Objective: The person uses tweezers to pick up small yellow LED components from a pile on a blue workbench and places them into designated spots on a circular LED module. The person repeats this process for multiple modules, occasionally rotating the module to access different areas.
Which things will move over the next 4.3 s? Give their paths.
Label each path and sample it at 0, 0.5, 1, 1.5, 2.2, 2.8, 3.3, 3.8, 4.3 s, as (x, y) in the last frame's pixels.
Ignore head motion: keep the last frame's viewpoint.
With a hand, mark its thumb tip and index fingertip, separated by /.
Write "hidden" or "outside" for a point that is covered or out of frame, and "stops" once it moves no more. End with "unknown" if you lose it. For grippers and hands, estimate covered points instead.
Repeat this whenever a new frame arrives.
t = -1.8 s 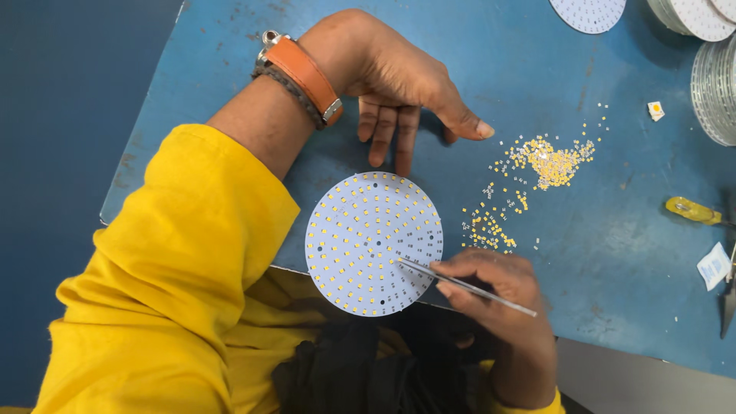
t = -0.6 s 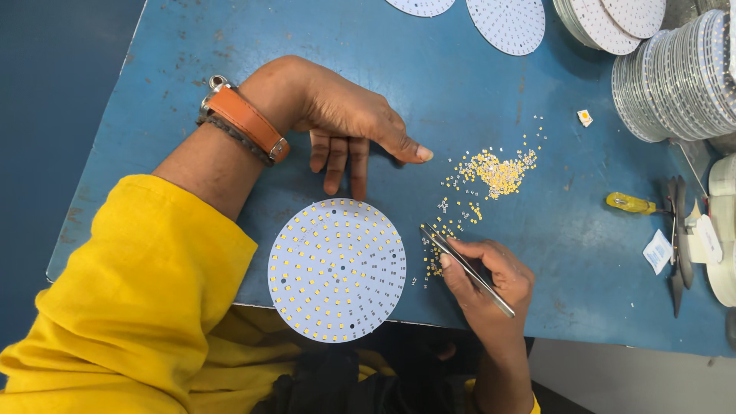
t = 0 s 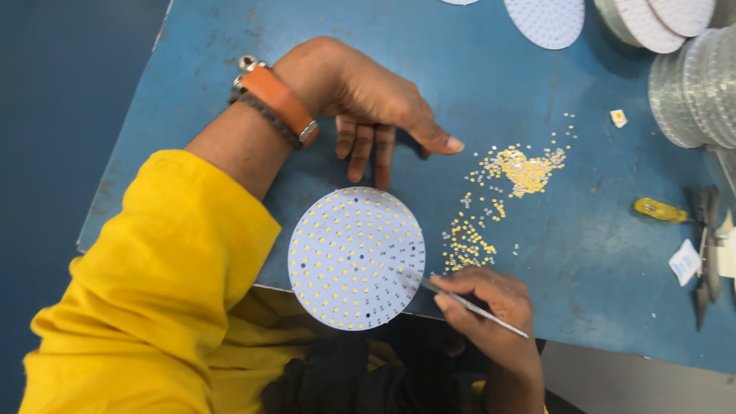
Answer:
metal tweezers: (466, 304) (459, 291) (522, 266) (503, 273) (463, 299) (509, 295) (505, 297) (474, 302) (495, 303)
small yellow LED chip: hidden hidden hidden (458, 230) (399, 274) hidden hidden hidden hidden
small yellow LED chip: hidden hidden hidden hidden hidden hidden (452, 263) (408, 280) hidden
right hand: (439, 299)/(440, 280) (436, 294)/(432, 276) (497, 248)/(503, 235) (479, 255)/(486, 241) (438, 300)/(440, 282) (479, 286)/(487, 266) (473, 289)/(479, 268) (450, 302)/(451, 286) (467, 299)/(467, 285)

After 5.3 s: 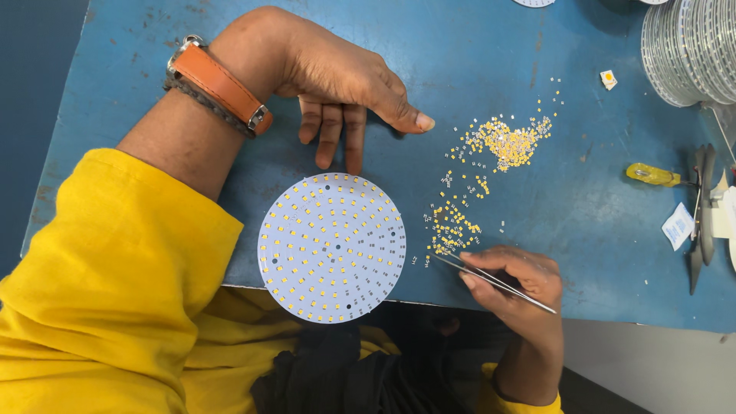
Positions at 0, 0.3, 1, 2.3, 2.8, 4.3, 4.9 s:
metal tweezers: (495, 282) (493, 284) (498, 309) (488, 289) (463, 304) (489, 282) (445, 318)
small yellow LED chip: hidden (425, 256) (428, 259) (426, 256) (397, 278) hidden hidden
right hand: (465, 277)/(468, 253) (460, 278)/(463, 262) (468, 304)/(469, 282) (461, 282)/(464, 265) (436, 306)/(433, 284) (459, 270)/(465, 255) (413, 303)/(420, 290)

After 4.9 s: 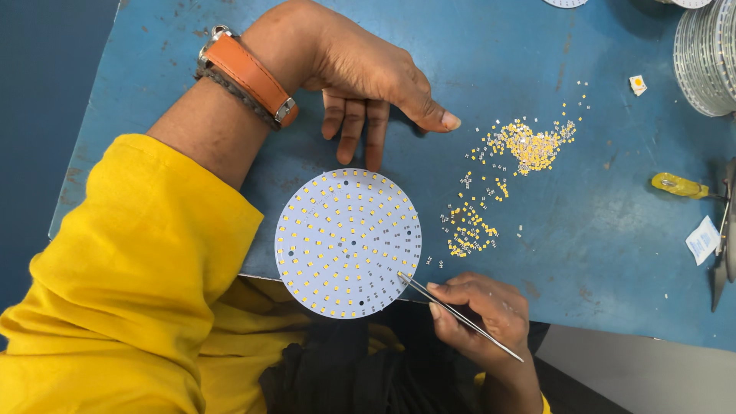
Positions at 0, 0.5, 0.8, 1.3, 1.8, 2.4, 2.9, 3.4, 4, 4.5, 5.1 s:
metal tweezers: (461, 317) (510, 279) (501, 277) (505, 280) (448, 310) (514, 270) (512, 274) (506, 272) (484, 294) (434, 310) (511, 258)
small yellow LED chip: hidden hidden hidden hidden hidden hidden hidden (450, 229) (422, 250) (379, 260) hidden
right hand: (430, 301)/(437, 288) (481, 255)/(489, 242) (472, 258)/(483, 243) (480, 261)/(485, 248) (419, 298)/(425, 282) (489, 248)/(497, 234) (484, 256)/(488, 239) (482, 258)/(486, 241) (456, 280)/(462, 263) (407, 294)/(418, 279) (487, 241)/(495, 225)

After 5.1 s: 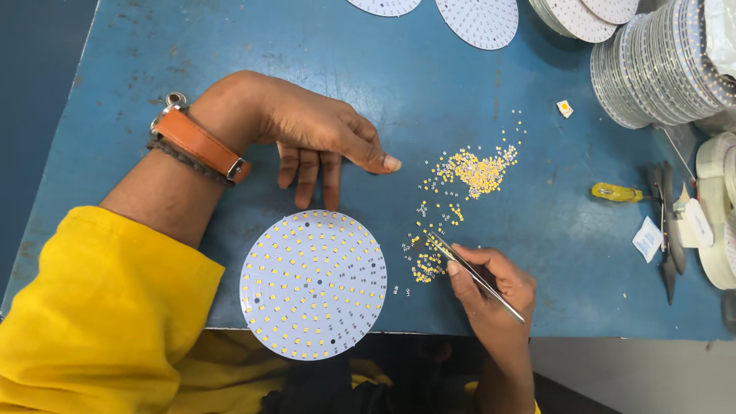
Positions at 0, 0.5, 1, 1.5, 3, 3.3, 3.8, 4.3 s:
metal tweezers: (475, 276) (477, 281) (384, 361) (396, 360) (453, 325) (453, 324) (431, 350) (433, 351)
left hand: (400, 170)/(364, 169) (398, 169)/(368, 159) (383, 162)/(359, 155) (390, 162)/(362, 160) (387, 168)/(360, 164) stops
right hand: (451, 262)/(457, 247) (453, 268)/(454, 253) (363, 338)/(373, 329) (372, 339)/(383, 327) (424, 316)/(435, 298) (425, 314)/(436, 297) (403, 335)/(411, 323) (404, 342)/(411, 322)

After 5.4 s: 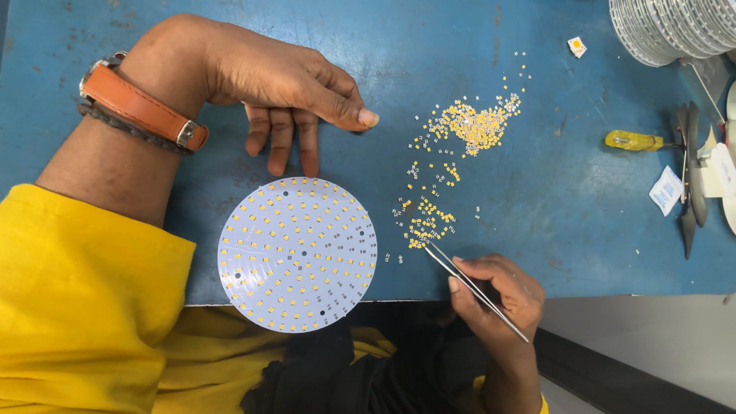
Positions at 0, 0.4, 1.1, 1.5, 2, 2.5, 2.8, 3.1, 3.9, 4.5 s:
metal tweezers: (477, 292) (477, 293) (417, 342) (469, 305) (461, 301) (468, 297) (419, 333) (410, 333) (490, 286) (488, 284)
small yellow LED chip: hidden hidden hidden hidden hidden (424, 241) (367, 281) (353, 282) hidden hidden
left hand: (371, 125)/(349, 130) (372, 123)/(350, 125) (369, 120)/(340, 113) (372, 121)/(351, 122) (365, 121)/(347, 125) (373, 122)/(350, 122) stops
right hand: (451, 276)/(460, 262) (451, 277)/(459, 265) (389, 317)/(400, 309) (444, 284)/(456, 273) (437, 283)/(449, 272) (446, 276)/(454, 266) (395, 311)/(404, 303) (381, 312)/(391, 304) (467, 267)/(476, 257) (466, 265)/(474, 252)

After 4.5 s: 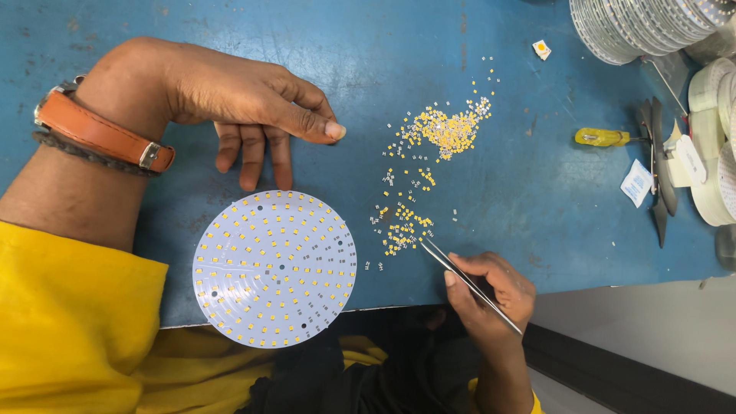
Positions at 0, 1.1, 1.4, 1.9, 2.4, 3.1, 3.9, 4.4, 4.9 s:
metal tweezers: (471, 286) (381, 346) (441, 308) (429, 307) (387, 357) (382, 361) (446, 303) (383, 362) (381, 360)
small yellow LED chip: hidden hidden hidden (381, 257) (331, 308) hidden hidden hidden hidden
left hand: (342, 138)/(321, 132) (332, 131)/(313, 127) (338, 133)/(318, 137) (333, 139)/(316, 136) (330, 133)/(314, 137) (330, 136)/(312, 136) (335, 144)/(316, 137) (328, 134)/(306, 127) (326, 133)/(305, 129)
right hand: (449, 270)/(456, 256) (353, 325)/(365, 313) (416, 287)/(426, 279) (401, 291)/(414, 278) (361, 337)/(372, 332) (355, 343)/(366, 332) (424, 289)/(436, 276) (360, 346)/(368, 338) (357, 343)/(364, 334)

